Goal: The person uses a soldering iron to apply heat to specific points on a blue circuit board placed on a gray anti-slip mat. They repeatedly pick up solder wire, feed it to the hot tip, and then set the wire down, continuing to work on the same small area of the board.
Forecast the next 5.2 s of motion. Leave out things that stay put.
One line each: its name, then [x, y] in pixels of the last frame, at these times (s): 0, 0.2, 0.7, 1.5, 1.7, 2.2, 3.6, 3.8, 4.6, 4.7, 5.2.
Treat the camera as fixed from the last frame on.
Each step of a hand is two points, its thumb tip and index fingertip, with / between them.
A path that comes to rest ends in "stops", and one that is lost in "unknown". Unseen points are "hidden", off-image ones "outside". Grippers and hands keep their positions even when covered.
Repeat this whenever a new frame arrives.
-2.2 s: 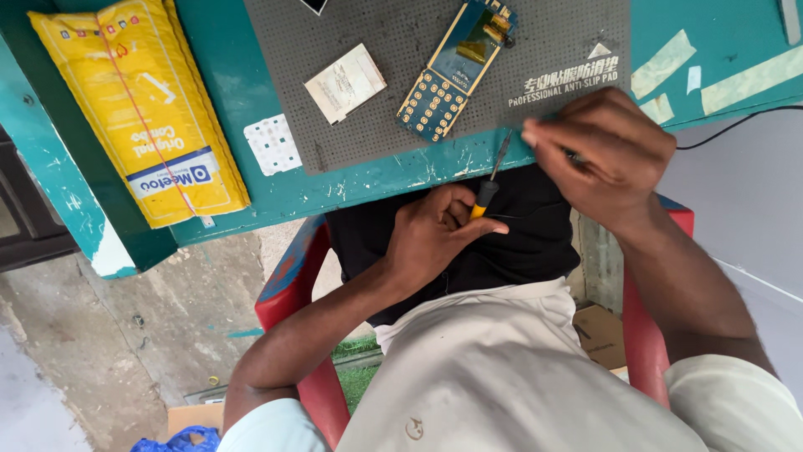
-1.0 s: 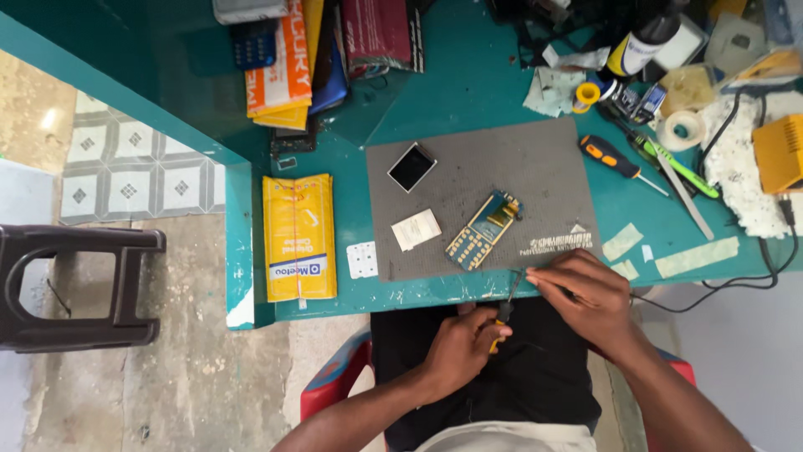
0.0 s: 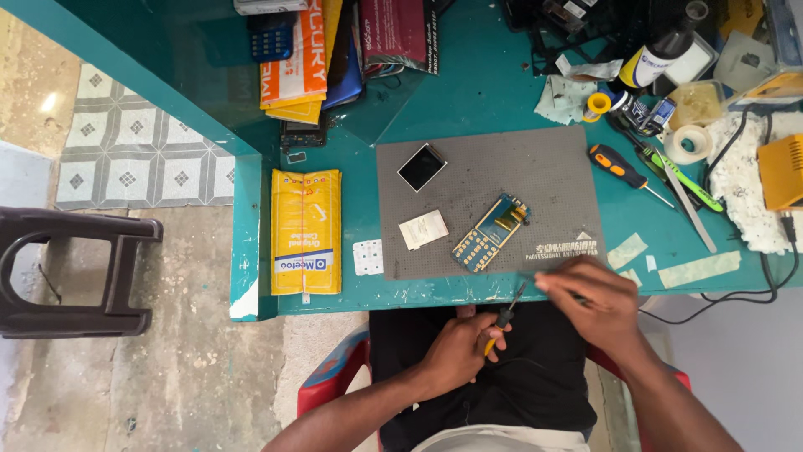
yellow and black soldering iron: [504, 318] [504, 316] [503, 316] [503, 323] [507, 322] [509, 324] [578, 281] [580, 286] [565, 294] stops
blue phone circuit board: [491, 232] [491, 232] [491, 232] [491, 232] [491, 232] [491, 232] [502, 226] [503, 227] stops
short piece of solder wire: [528, 276] [533, 264] [531, 260] [663, 238] [770, 192] hidden hidden hidden hidden hidden hidden
left hand: [498, 330]/[506, 328] [498, 329]/[506, 327] [496, 331]/[508, 326] [497, 336]/[508, 333] [504, 334]/[514, 332] [506, 339]/[514, 336] [494, 263]/[460, 229] stops
right hand: [544, 279]/[542, 265] [544, 274]/[543, 259] [543, 274]/[543, 261] [679, 233]/[679, 233] [790, 209]/[799, 209] [763, 196]/[768, 186] [578, 297]/[592, 281] [581, 303]/[594, 281] [564, 309]/[574, 295] stops

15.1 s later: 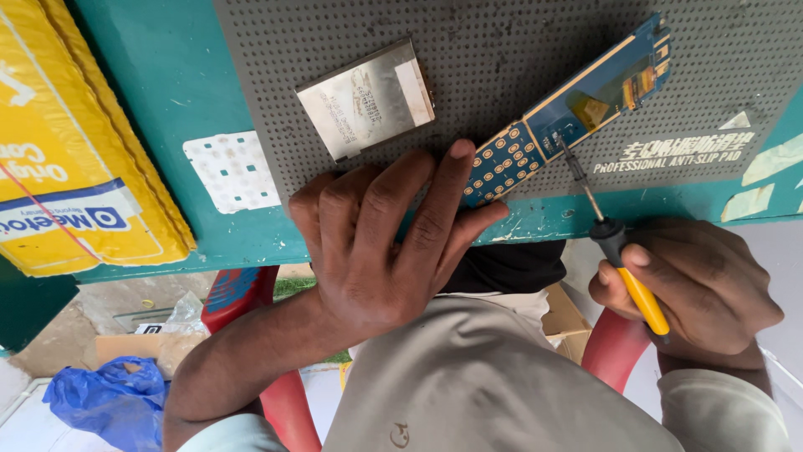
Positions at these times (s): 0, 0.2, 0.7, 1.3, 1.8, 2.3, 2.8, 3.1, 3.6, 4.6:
yellow and black soldering iron: [610, 237] [607, 237] [606, 239] [609, 239] [612, 240] [607, 237] [609, 235] [608, 238] [610, 238] [654, 237]
right hand: [600, 264]/[631, 250] [597, 263]/[631, 251] [596, 264]/[627, 249] [598, 263]/[631, 250] [600, 262]/[634, 255] [597, 264]/[629, 250] [598, 262]/[629, 248] [598, 262]/[629, 251] [597, 264]/[630, 251] [668, 259]/[690, 234]

